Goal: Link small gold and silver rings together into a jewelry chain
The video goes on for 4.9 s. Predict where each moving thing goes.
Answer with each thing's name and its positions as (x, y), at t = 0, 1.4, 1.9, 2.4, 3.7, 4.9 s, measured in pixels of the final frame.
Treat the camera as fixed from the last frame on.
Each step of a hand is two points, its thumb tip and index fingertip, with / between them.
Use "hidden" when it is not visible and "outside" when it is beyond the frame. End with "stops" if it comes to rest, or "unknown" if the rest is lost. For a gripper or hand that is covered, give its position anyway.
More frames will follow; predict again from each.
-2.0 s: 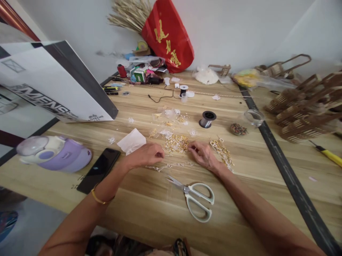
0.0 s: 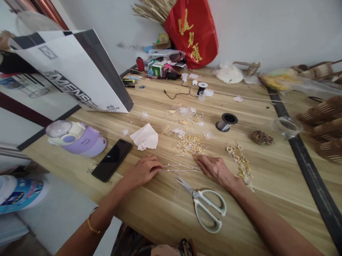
thin silver and gold chain with ring clasp: (179, 169) (180, 168) (178, 167) (185, 167) stops
left hand: (160, 168)/(163, 170) (161, 168)/(160, 171) (155, 165)/(154, 168) (169, 164)/(171, 163) (196, 157)/(200, 158) (187, 145)/(189, 145)
right hand: (199, 163)/(197, 162) (199, 162)/(199, 163) (200, 161)/(199, 162) (204, 158)/(202, 158) (217, 149)/(215, 150) (205, 158)/(200, 157)

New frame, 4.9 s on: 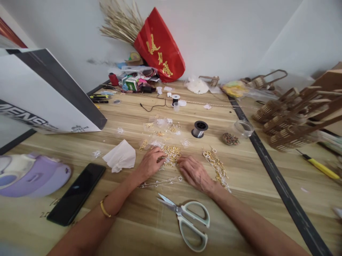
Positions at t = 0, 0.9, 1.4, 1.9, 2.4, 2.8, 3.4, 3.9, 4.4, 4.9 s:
left hand: (165, 159)/(168, 158) (166, 159)/(165, 162) (171, 164)/(178, 161) (171, 164)/(174, 164) (172, 167)/(176, 168) (175, 174)/(179, 175) (172, 167)/(178, 167) (173, 165)/(180, 164) (179, 175)/(185, 170) (177, 171)/(182, 166)
right hand: (182, 170)/(178, 169) (183, 169)/(179, 169) (182, 168)/(178, 168) (182, 167)/(178, 167) (187, 161)/(184, 161) (187, 161)/(185, 163) (190, 159)/(188, 161) (201, 148)/(201, 151) (216, 145)/(214, 148) (206, 146)/(204, 150)

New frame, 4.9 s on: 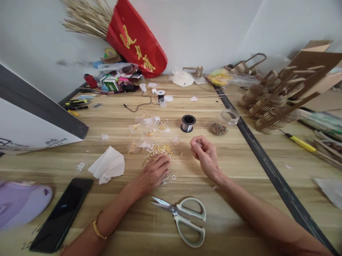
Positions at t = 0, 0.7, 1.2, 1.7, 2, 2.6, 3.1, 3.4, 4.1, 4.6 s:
small gold link piece: hidden (175, 159) (177, 161) (185, 154) (184, 154) stops
left hand: (168, 171)/(173, 165) (165, 168)/(170, 167) (160, 153)/(163, 151) (165, 154)/(168, 152) (160, 155)/(162, 153) (170, 169)/(168, 171) (171, 170)/(170, 173) (168, 166)/(168, 169) (173, 171)/(179, 162) (169, 168)/(174, 163)
right hand: (192, 142)/(192, 146) (177, 160)/(177, 163) (179, 158)/(179, 161) (191, 146)/(190, 149) (190, 146)/(189, 150) (187, 147)/(187, 151) (186, 148)/(187, 152) stops

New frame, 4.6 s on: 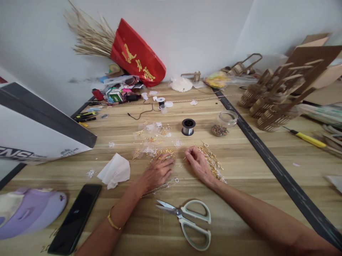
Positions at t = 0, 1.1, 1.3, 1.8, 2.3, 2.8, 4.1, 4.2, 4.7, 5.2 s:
small gold link piece: (184, 159) (185, 158) (185, 158) (186, 157) (180, 166) (175, 170) stops
tiny metal jump ring: hidden hidden hidden (174, 152) (167, 164) (170, 168) (172, 172) stops
left hand: (172, 171)/(177, 167) (177, 154)/(177, 157) (177, 154)/(176, 158) (172, 153)/(173, 155) (167, 164)/(165, 162) (170, 170)/(169, 168) (172, 172)/(170, 170) stops
right hand: (186, 152)/(187, 156) (187, 152)/(188, 156) (186, 152)/(187, 157) (188, 151)/(189, 155) (182, 162)/(182, 165) (178, 172)/(177, 174) stops

